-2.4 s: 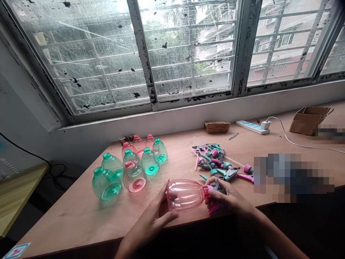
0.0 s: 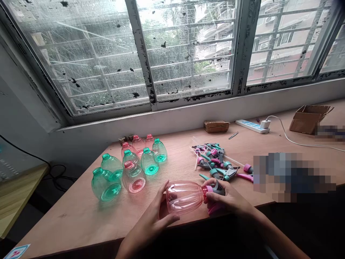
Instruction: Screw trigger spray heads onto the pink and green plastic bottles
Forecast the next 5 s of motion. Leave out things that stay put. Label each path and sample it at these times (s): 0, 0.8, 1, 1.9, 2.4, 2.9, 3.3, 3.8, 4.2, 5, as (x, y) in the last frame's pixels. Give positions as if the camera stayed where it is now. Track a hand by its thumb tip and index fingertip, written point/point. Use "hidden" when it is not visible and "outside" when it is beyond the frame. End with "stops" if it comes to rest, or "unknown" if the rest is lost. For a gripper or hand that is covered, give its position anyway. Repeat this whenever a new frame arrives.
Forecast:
left hand: (177, 216)/(169, 181) (177, 216)/(168, 180) (177, 214)/(166, 179) (177, 214)/(168, 179) (176, 214)/(167, 180) (177, 217)/(168, 181) (177, 217)/(167, 180) (175, 209)/(169, 180) stops

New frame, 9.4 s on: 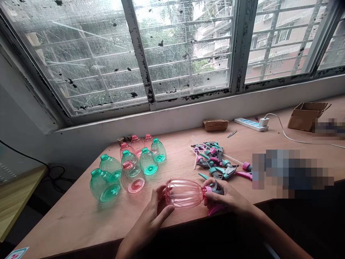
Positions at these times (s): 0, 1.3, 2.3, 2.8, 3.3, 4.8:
left hand: (171, 203)/(169, 188) (172, 207)/(168, 202) (174, 210)/(167, 179) (173, 208)/(169, 180) (170, 204)/(167, 180) (175, 213)/(167, 180)

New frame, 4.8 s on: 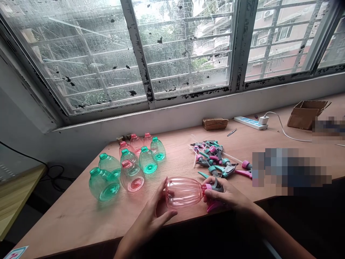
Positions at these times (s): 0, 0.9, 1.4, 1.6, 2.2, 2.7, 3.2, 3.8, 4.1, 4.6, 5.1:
pink plastic bottle: (184, 192) (185, 196) (185, 194) (184, 194) (184, 195) (180, 200) (175, 210) (177, 210) (178, 215) (175, 218) (173, 208)
pink and grey trigger spray head: (215, 191) (216, 193) (215, 193) (215, 192) (215, 192) (214, 200) (212, 211) (216, 225) (212, 210) (213, 214) (214, 204)
left hand: (174, 212)/(166, 179) (175, 215)/(169, 181) (175, 213)/(167, 178) (174, 213)/(168, 180) (174, 213)/(168, 181) (174, 211)/(165, 179) (165, 204)/(166, 187) (147, 208)/(164, 180) (177, 234)/(164, 191) (160, 198)/(164, 192) (150, 196)/(155, 187)
right hand: (205, 191)/(205, 189) (205, 189)/(208, 195) (205, 190)/(208, 197) (205, 190)/(208, 196) (205, 190)/(209, 197) (203, 202)/(203, 198) (201, 214)/(201, 210) (205, 230)/(202, 214) (202, 201)/(202, 208) (202, 213)/(198, 214) (209, 210)/(195, 202)

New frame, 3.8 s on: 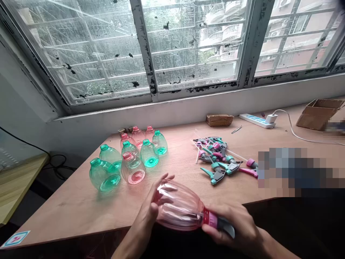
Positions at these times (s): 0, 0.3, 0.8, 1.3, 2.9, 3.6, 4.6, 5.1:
pink plastic bottle: (180, 206) (180, 211) (176, 214) (175, 205) hidden (218, 125) stops
pink and grey trigger spray head: (221, 224) (217, 208) (218, 214) (221, 204) hidden (220, 109) stops
pink plastic bottle: (133, 168) (133, 168) (133, 168) (133, 168) (133, 168) (138, 172) (165, 175) (155, 176)
pink and grey trigger spray head: (217, 148) (217, 148) (217, 148) (217, 148) (217, 148) (217, 148) (219, 175) (220, 178)
left hand: (148, 203)/(166, 175) (178, 230)/(166, 186) (161, 193)/(165, 187) (151, 191)/(156, 181) (178, 192)/(167, 170) (146, 174)/(133, 159) (158, 181)/(153, 169) (138, 175)/(145, 167)
right hand: (206, 227)/(204, 211) (205, 198)/(204, 205) (205, 210)/(199, 210) (214, 209)/(198, 199) unknown

